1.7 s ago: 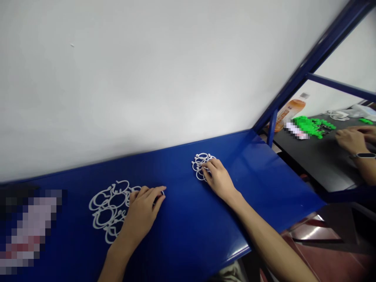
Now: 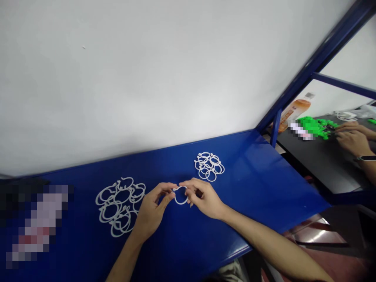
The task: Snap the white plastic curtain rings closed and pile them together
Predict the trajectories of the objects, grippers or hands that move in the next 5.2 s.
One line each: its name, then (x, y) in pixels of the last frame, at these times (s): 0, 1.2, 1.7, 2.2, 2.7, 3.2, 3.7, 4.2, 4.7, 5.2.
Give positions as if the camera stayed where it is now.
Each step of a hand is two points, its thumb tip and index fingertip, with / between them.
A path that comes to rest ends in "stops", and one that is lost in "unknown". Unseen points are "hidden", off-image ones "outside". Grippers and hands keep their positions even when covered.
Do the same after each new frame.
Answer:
white plastic curtain ring: (181, 195) (179, 204) (179, 192) (198, 166) (193, 167) stops
white plastic curtain ring: hidden hidden hidden hidden (166, 193) (179, 192) (184, 191) (185, 195) (183, 191) (181, 206)
left hand: (173, 192)/(175, 188) (178, 195)/(176, 198) (164, 186)/(163, 184) (150, 189)/(150, 187) (171, 190)/(169, 194) (185, 199)/(181, 197) (177, 193)/(174, 193) (172, 193)/(176, 182) (177, 192)/(179, 189) (178, 198)/(178, 196)
right hand: (187, 191)/(179, 186) (184, 202)/(180, 202) (184, 200)/(183, 199) (200, 171)/(199, 170) (191, 182)/(190, 179) (184, 193)/(182, 192) (188, 187)/(185, 188) (187, 187)/(182, 188) (184, 197)/(180, 191) (185, 203)/(179, 206)

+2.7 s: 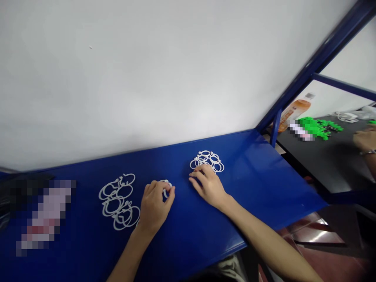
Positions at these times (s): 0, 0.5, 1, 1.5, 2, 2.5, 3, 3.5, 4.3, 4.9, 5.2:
white plastic curtain ring: (167, 190) (180, 189) (184, 188) (185, 191) (183, 188) (181, 202) (183, 188) (204, 155) hidden hidden hidden
white plastic curtain ring: hidden hidden (175, 185) (170, 186) (168, 184) (168, 184) (168, 184) (168, 185) (172, 191) (182, 192) (186, 196)
left hand: (172, 186)/(170, 190) (185, 195)/(181, 193) (177, 190)/(175, 190) (172, 190)/(177, 179) (177, 188)/(179, 186) (178, 194)/(179, 192) (179, 189)/(180, 182) (169, 187)/(168, 178) (169, 187)/(173, 184) (180, 190)/(177, 192) (180, 190)/(180, 190)
right hand: (192, 179)/(190, 177) (184, 190)/(182, 188) (188, 184)/(185, 185) (188, 184)/(183, 185) (184, 193)/(180, 187) (185, 199)/(179, 202) (188, 185)/(183, 178) (200, 153)/(201, 155) (183, 184)/(183, 176) (186, 188)/(184, 185) (186, 192)/(184, 189)

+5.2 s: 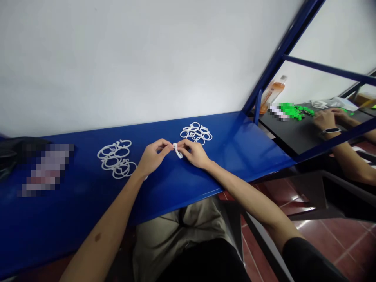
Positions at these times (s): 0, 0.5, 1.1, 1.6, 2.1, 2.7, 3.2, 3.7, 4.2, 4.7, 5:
white plastic curtain ring: (177, 150) (170, 149) (173, 154) (179, 145) (204, 132) hidden hidden hidden hidden hidden hidden
white plastic curtain ring: hidden hidden hidden hidden (165, 150) (171, 154) (177, 155) (177, 161) (193, 129) hidden hidden
white plastic curtain ring: hidden hidden hidden hidden hidden hidden hidden (138, 173) (149, 166) (160, 158) (166, 154)
left hand: (172, 145)/(172, 148) (168, 143)/(168, 144) (172, 144)/(170, 145) (167, 143)/(163, 144) (166, 147)/(168, 147) (167, 150)/(167, 152) (176, 149)/(172, 151) (174, 153)/(173, 156) (168, 146)/(168, 142) (165, 151)/(159, 147) (160, 143)/(164, 141)
right hand: (177, 149)/(176, 148) (173, 152)/(175, 147) (175, 151)/(175, 151) (182, 142)/(179, 143) (204, 132)/(203, 131) (183, 142)/(183, 141) (177, 152)/(178, 153) (177, 157)/(178, 159) (191, 129)/(189, 129) (198, 130)/(198, 131) (197, 128)/(196, 129)

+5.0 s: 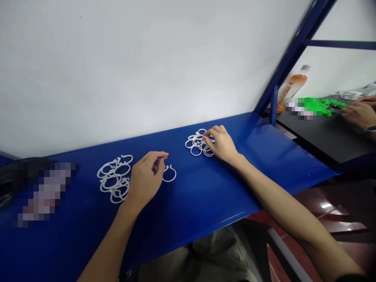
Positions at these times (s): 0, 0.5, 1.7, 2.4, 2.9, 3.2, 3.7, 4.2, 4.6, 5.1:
white plastic curtain ring: (169, 174) (178, 172) (205, 138) hidden hidden hidden hidden hidden hidden hidden
white plastic curtain ring: (126, 160) (126, 160) hidden (177, 156) (182, 166) (184, 174) (184, 176) (198, 146) (212, 136) hidden
left hand: (163, 159)/(167, 156) (179, 165)/(174, 166) (156, 154)/(150, 148) (176, 163)/(175, 167) (178, 161)/(179, 156) (182, 166)/(179, 169) (180, 168)/(179, 174) (175, 161)/(176, 153) (170, 163)/(167, 159) (173, 162)/(171, 164)
right hand: (204, 136)/(204, 138) (182, 171)/(181, 165) (204, 135)/(201, 136) (194, 145)/(192, 145) (185, 162)/(183, 162) (184, 169)/(180, 169) (188, 170)/(183, 171) (195, 145)/(194, 145) (210, 133)/(208, 134) (211, 128)/(208, 129)

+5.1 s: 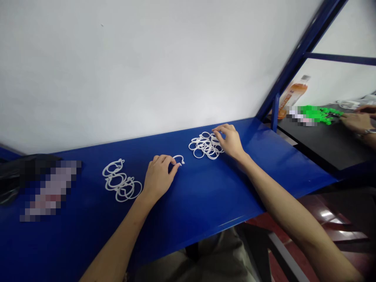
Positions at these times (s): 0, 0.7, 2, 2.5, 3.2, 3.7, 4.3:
white plastic curtain ring: (178, 161) (190, 171) (187, 170) (210, 132) hidden hidden hidden
white plastic curtain ring: hidden hidden hidden hidden hidden (164, 165) (182, 171)
left hand: (177, 164)/(175, 165) (187, 165)/(185, 164) (183, 165)/(182, 170) (146, 154)/(135, 150) (158, 164)/(167, 159) (159, 165)/(166, 156) (183, 164)/(178, 167)
right hand: (215, 131)/(212, 132) (190, 164)/(187, 165) (189, 167)/(184, 169) (212, 133)/(210, 134) (214, 133)/(212, 135) (184, 162)/(181, 161) (181, 182)/(185, 169)

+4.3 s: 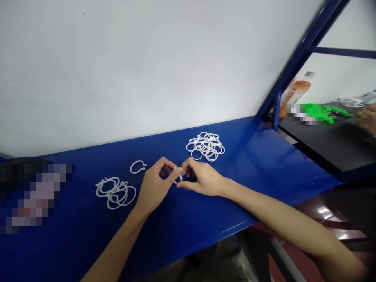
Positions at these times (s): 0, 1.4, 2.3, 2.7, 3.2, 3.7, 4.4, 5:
white plastic curtain ring: (178, 175) (221, 140) hidden hidden hidden hidden hidden hidden
white plastic curtain ring: (137, 167) hidden (180, 166) (187, 174) (189, 184) (186, 178) (185, 176) (216, 141)
left hand: (179, 168)/(174, 171) (146, 164)/(144, 156) (177, 167)/(179, 165) (182, 169)/(182, 166) (180, 173)/(182, 177) (177, 169)/(184, 172) (176, 167)/(179, 170) (150, 164)/(138, 161)
right hand: (177, 187)/(182, 173) (221, 135)/(216, 137) (199, 153)/(194, 148) (188, 168)/(183, 168) (185, 180)/(181, 180) (186, 173)/(180, 172) (184, 173)/(179, 169) (214, 135)/(213, 136)

